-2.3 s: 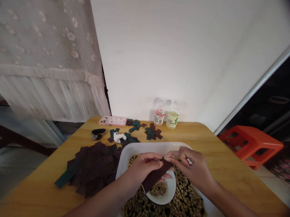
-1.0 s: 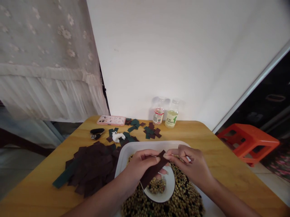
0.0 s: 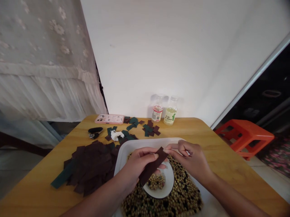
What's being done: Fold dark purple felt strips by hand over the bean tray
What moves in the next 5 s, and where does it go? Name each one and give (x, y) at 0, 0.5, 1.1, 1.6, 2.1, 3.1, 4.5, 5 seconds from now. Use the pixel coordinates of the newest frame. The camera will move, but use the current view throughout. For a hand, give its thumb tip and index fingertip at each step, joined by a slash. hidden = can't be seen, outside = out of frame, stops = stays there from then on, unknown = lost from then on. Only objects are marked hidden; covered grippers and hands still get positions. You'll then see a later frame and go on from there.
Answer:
dark purple felt strip: (154, 166) (156, 171) (158, 171) (149, 156) (149, 156) (150, 158) (153, 169) (153, 169)
left hand: (162, 155)/(164, 153) (165, 160)/(165, 158) (165, 162)/(166, 159) (153, 146)/(155, 143) (152, 145)/(153, 141) (153, 146)/(156, 143) (161, 156)/(163, 153) (162, 158)/(165, 156)
right hand: (169, 150)/(189, 158) (170, 151)/(190, 160) (167, 152)/(180, 152) (168, 147)/(173, 148) (173, 154)/(173, 153) (179, 157)/(173, 152) (165, 154)/(166, 148) (165, 155)/(166, 144)

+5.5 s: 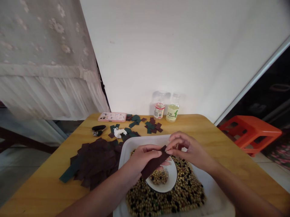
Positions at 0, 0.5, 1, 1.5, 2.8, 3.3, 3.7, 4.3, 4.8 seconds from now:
right hand: (169, 151)/(170, 143) (170, 151)/(180, 148) (172, 152)/(188, 151) (171, 151)/(191, 152) (171, 150)/(192, 152) (171, 150)/(192, 152) (171, 150)/(192, 152) (170, 151)/(191, 156) (171, 150)/(191, 158)

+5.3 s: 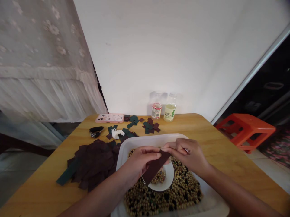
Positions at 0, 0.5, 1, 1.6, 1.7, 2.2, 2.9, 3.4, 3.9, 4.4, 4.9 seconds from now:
dark purple felt strip: (155, 166) (154, 163) (154, 153) (151, 140) (151, 140) (158, 144) (167, 146) (170, 149) (167, 146) (166, 150) (167, 145)
left hand: (164, 155)/(164, 152) (161, 151)/(162, 148) (155, 145)/(157, 144) (148, 141)/(143, 142) (147, 141)/(143, 141) (155, 147)/(154, 142) (158, 152)/(163, 151) (161, 156)/(168, 156) (162, 154)/(167, 153) stops
right hand: (167, 148)/(187, 156) (168, 146)/(189, 153) (170, 144)/(191, 150) (164, 151)/(179, 156) (166, 148)/(180, 154) (172, 140)/(189, 143) (181, 142)/(200, 143) (184, 144)/(204, 144) (181, 137)/(200, 141) (166, 147)/(184, 156) (167, 147)/(185, 160)

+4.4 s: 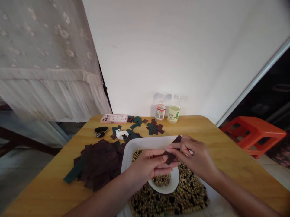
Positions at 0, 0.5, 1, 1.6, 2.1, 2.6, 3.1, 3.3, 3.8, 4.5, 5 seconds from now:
dark purple felt strip: (172, 151) (173, 147) (170, 144) (168, 142) (168, 142) (169, 144) (170, 144) (169, 144) (169, 149) (170, 151) (167, 154)
left hand: (169, 157)/(175, 155) (169, 156)/(173, 153) (167, 153)/(171, 149) (165, 151)/(169, 148) (164, 151)/(169, 148) (165, 152)/(170, 148) (166, 152)/(170, 148) (166, 152)/(170, 148) (167, 154)/(171, 150) stops
right hand: (172, 148)/(190, 159) (173, 148)/(192, 162) (175, 149)/(193, 163) (174, 150)/(194, 164) (176, 148)/(194, 162) (177, 148)/(197, 162) (178, 147)/(198, 162) (179, 144)/(199, 159) (179, 144)/(198, 159) (178, 139)/(196, 146) (175, 146)/(186, 151)

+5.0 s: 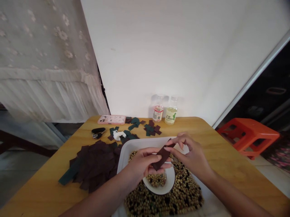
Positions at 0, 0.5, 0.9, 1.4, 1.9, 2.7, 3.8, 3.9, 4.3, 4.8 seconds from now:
dark purple felt strip: (163, 155) (163, 154) (163, 155) (163, 155) (164, 157) (164, 155) (159, 160) (160, 158) (161, 156) (161, 156)
right hand: (170, 147)/(181, 151) (169, 150)/(185, 156) (169, 148)/(183, 152) (168, 151)/(181, 152) (170, 151)/(186, 160) (172, 146)/(190, 156) (163, 161)/(182, 168) (164, 159)/(182, 166) (167, 154)/(185, 165) (166, 156)/(186, 166)

